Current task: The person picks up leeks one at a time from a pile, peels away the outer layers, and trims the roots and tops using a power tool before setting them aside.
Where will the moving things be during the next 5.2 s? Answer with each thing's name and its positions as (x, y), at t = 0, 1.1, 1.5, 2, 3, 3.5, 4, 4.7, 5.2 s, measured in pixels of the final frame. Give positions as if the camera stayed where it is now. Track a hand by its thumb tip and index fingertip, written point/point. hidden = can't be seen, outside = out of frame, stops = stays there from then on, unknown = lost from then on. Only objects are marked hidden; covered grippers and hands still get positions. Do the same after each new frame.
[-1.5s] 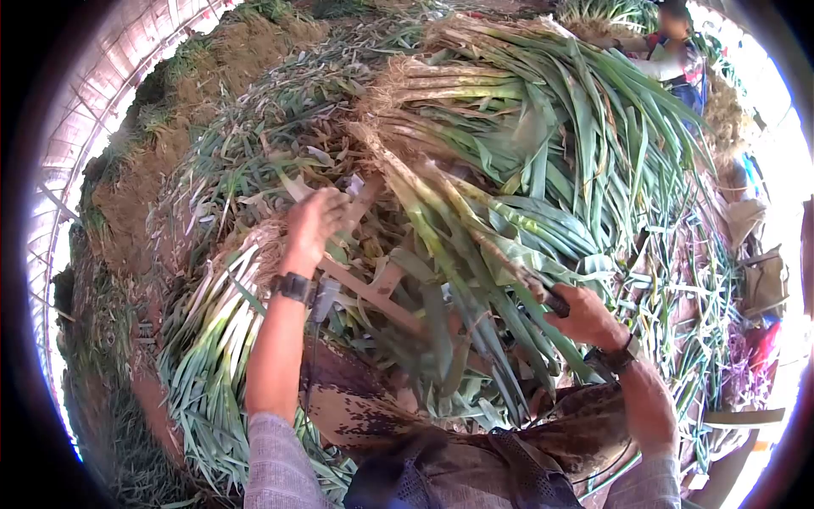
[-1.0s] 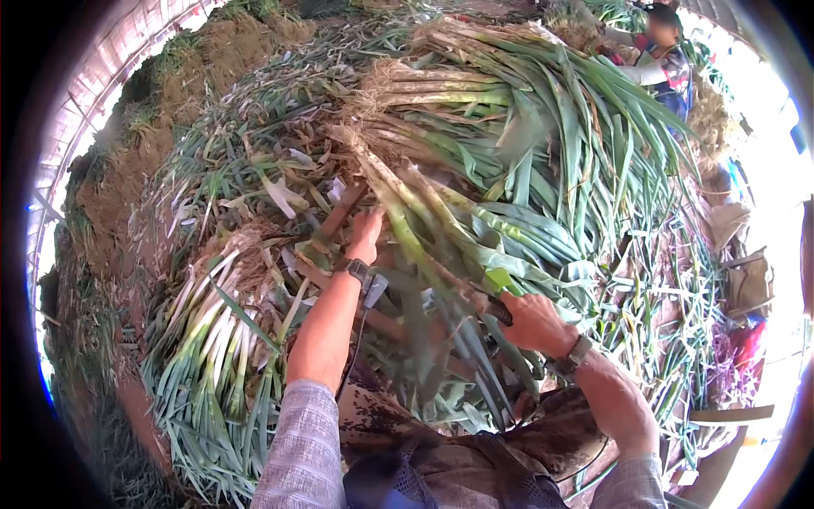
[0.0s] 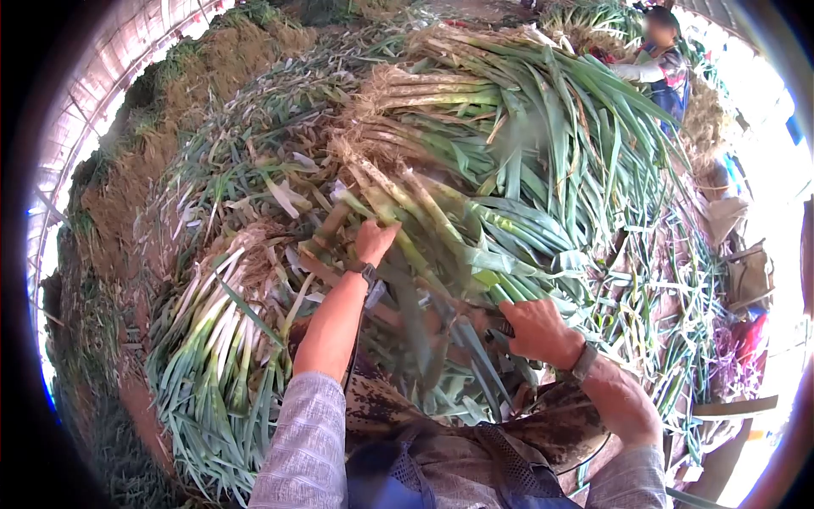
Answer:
black-handled air peeling gun: (486, 318) (531, 297) (507, 317) (495, 313) (509, 312) (513, 300) (512, 292) (513, 272) (516, 272)
long green leek: (410, 248) (413, 251) (409, 241) (413, 245) (439, 249) (440, 254) (412, 212) (458, 244) (469, 242)
left hand: (397, 220)/(389, 219) (399, 207)/(396, 203) (390, 195)/(384, 193) (401, 197)/(398, 193) (423, 227)/(418, 229) (428, 222)/(427, 224) (396, 159)/(394, 150) (454, 217)/(456, 208) (453, 215)/(462, 206)
right hand: (511, 328)/(511, 312) (553, 310)/(555, 296) (536, 330)/(533, 312) (520, 324)/(519, 307) (529, 332)/(529, 317) (532, 324)/(535, 303) (529, 311)/(531, 294) (528, 291)/(535, 272) (526, 292)/(536, 273)

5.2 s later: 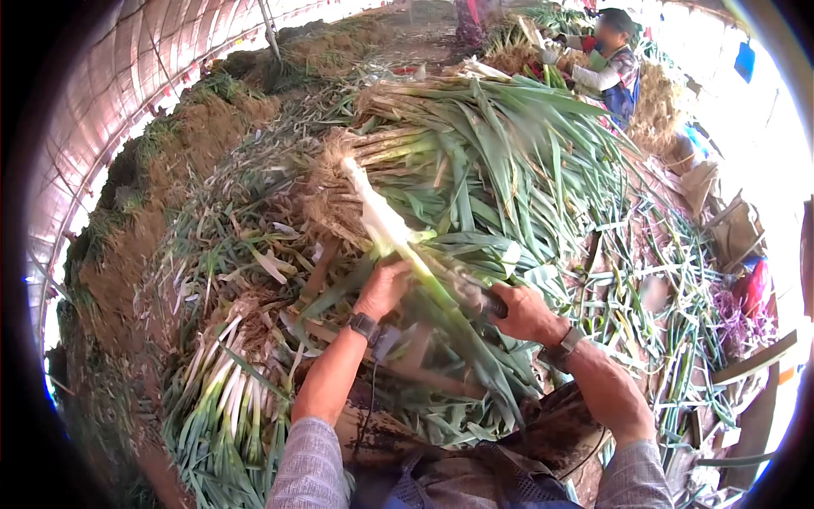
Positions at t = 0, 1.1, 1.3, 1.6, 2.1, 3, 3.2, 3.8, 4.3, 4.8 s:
black-handled air peeling gun: (473, 295) (479, 278) (481, 267) (476, 276) (479, 277) (472, 275) (470, 277) (458, 292) (457, 278) (464, 271)
long green leek: (426, 277) (406, 297) (404, 295) (418, 295) (417, 304) (402, 306) (399, 306) (407, 302) (406, 308) (408, 315)
left hand: (409, 257)/(417, 248) (390, 237)/(411, 254) (387, 238)/(411, 245) (414, 248)/(419, 246) (417, 261)/(417, 262) (387, 252)/(409, 275) (385, 250)/(406, 271) (387, 249)/(393, 243) (384, 254)/(397, 261) (397, 263)/(403, 284)
right hand: (486, 311)/(493, 292) (497, 295)/(500, 276) (496, 290)/(501, 274) (492, 290)/(496, 275) (497, 296)/(500, 281) (486, 292)/(489, 276) (486, 295)/(490, 278) (476, 307)/(481, 287) (477, 294)/(480, 279) (478, 291)/(483, 272)

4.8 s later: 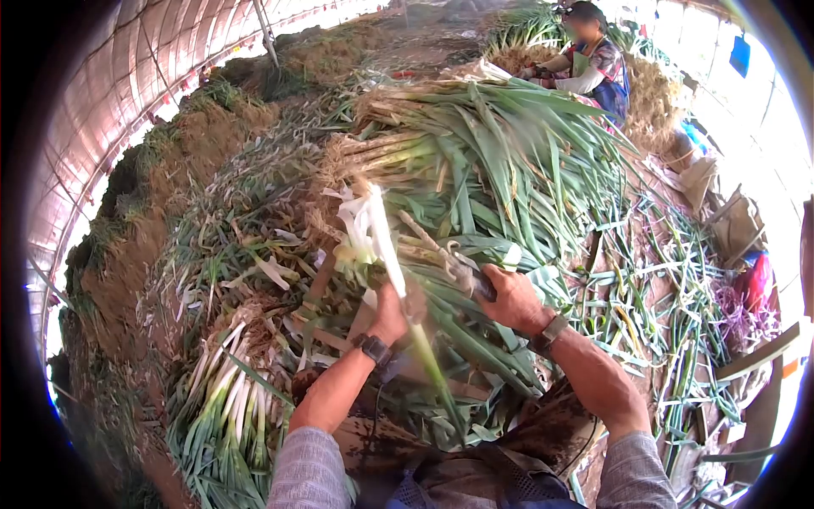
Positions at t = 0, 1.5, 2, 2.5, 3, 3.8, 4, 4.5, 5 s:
black-handled air peeling gun: (466, 274) (481, 315) (457, 300) (488, 299) (483, 317) (412, 314) (426, 307) (480, 315) (474, 314)
long green leek: (411, 318) (185, 334) (235, 392) stops
long green leek: hidden (404, 277) (404, 277) (408, 276) (422, 307) (413, 307) (408, 308) (419, 307) (419, 306)
left hand: (399, 267)/(405, 287) (188, 270)/(180, 262) (359, 252)/(360, 255) (387, 255)/(389, 256) (383, 294)/(393, 291) (397, 312)/(405, 300) (403, 310)/(405, 298) (392, 301)/(402, 302) (398, 301)/(394, 297)
right hand: (480, 293)/(484, 274) (503, 327)/(505, 315) (478, 308)/(479, 295) (507, 305)/(508, 294) (503, 322)/(500, 309) (419, 318)/(417, 303) (441, 313)/(438, 296) (501, 322)/(496, 310) (494, 319)/(494, 308)

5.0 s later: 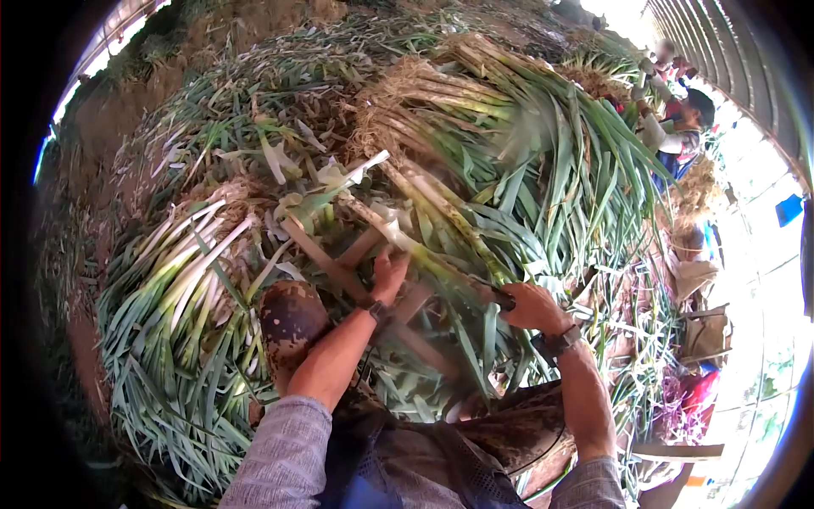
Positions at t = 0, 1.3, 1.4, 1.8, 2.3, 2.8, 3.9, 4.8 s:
black-handled air peeling gun: (486, 293) (509, 302) (510, 304) (520, 311) (484, 290) (484, 296) (492, 289) (492, 289)
long green leek: (429, 260) (431, 256) (431, 256) (437, 269) (442, 286) (443, 275) (439, 278) (462, 283)
left hand: (408, 245)/(403, 239) (423, 256)/(427, 254) (427, 252)/(426, 253) (423, 248)/(430, 244) (437, 275)/(439, 266) (421, 247)/(430, 247) (409, 217)/(408, 213) (428, 221)/(434, 215)
right hand: (505, 306)/(506, 295) (529, 321)/(529, 307) (526, 328)/(526, 310) (533, 331)/(531, 317) (501, 304)/(502, 289) (503, 304)/(499, 293) (508, 303)/(507, 289) (506, 303)/(511, 289)

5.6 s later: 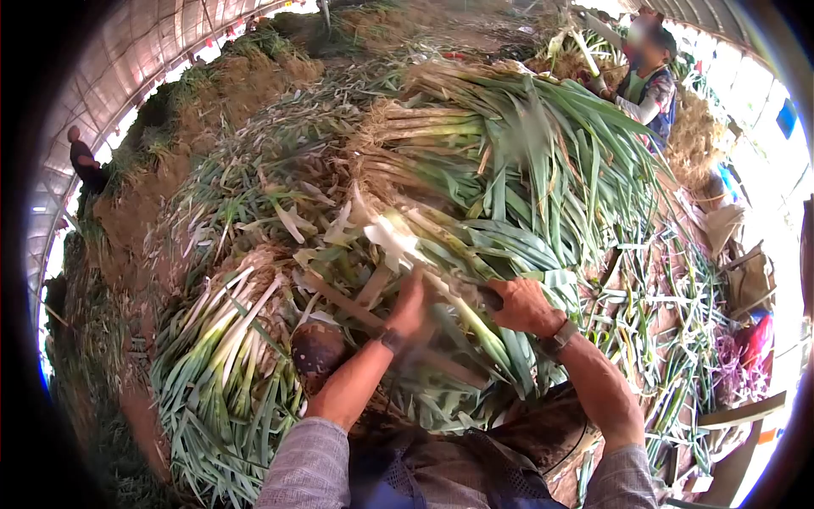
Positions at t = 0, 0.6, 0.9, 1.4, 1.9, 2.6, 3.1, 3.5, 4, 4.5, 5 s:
black-handled air peeling gun: (473, 293) (473, 290) (470, 294) (474, 327) (513, 292) (531, 303) (525, 301) (521, 302) (467, 298) (513, 292) (506, 302)
long green leek: (448, 293) (425, 302) (427, 293) (294, 239) (164, 263) (239, 333) stops
long green leek: hidden hidden hidden hidden (456, 252) (456, 252) (456, 252) (456, 252) (449, 288) (436, 265) (441, 269)
loose green leek leaf: hidden hidden hidden hidden hidden (449, 277) (444, 322) (355, 217) hidden hidden hidden
left hand: (420, 259)/(437, 263) (396, 254)/(423, 272) (382, 250)/(419, 263) (230, 163)/(247, 169) (186, 226)/(179, 216) (444, 295)/(449, 251) (423, 306)/(422, 299) (321, 198)/(328, 189) (457, 306)/(457, 290) (381, 227)/(378, 225) (423, 239)/(419, 245)
right hand: (492, 299)/(489, 285) (491, 301)/(493, 284) (485, 304)/(486, 283) (494, 335)/(494, 317) (527, 310)/(531, 300) (543, 321)/(544, 310) (538, 317)/(537, 307) (538, 316)/(539, 309) (484, 309)/(484, 296) (523, 305)/(526, 294) (520, 316)/(520, 306)

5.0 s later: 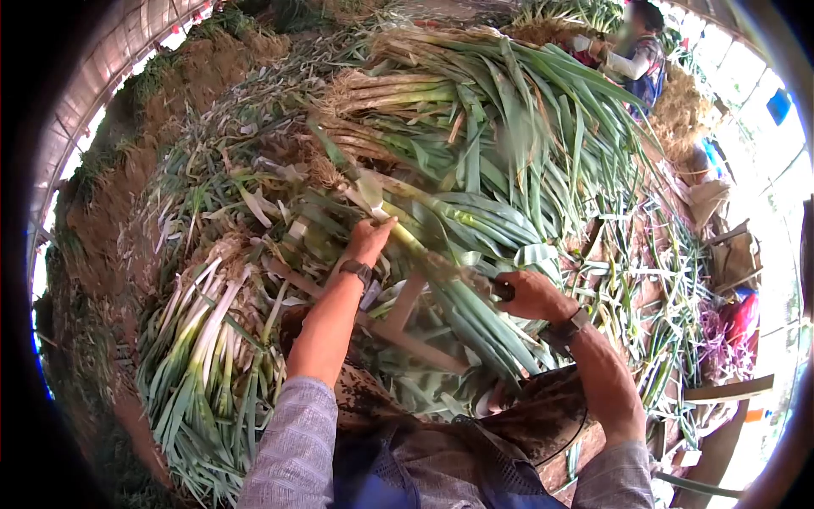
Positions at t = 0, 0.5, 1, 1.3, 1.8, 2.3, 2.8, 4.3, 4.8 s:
black-handled air peeling gun: (483, 284) (505, 290) (478, 270) (474, 264) (469, 260) (464, 241) (485, 271) (472, 303) (468, 306)
long green leek: (413, 247) (400, 251) (423, 249) (427, 243) (449, 264) (453, 260) (388, 248) (371, 254) (381, 259)
left hand: (392, 216)/(388, 222) (382, 216)/(394, 214) (395, 206)/(413, 211) (398, 205)/(412, 205) (421, 219)/(424, 214) (431, 226)/(431, 219) (336, 178)/(365, 185) (359, 200)/(350, 210) (355, 189)/(363, 209)
right hand: (500, 298)/(499, 287) (512, 316)/(513, 297) (489, 286)/(493, 268) (486, 279)/(492, 262) (480, 274)/(484, 260) (477, 255)/(480, 245) (499, 288)/(498, 266) (495, 310)/(496, 298) (497, 314)/(497, 304)

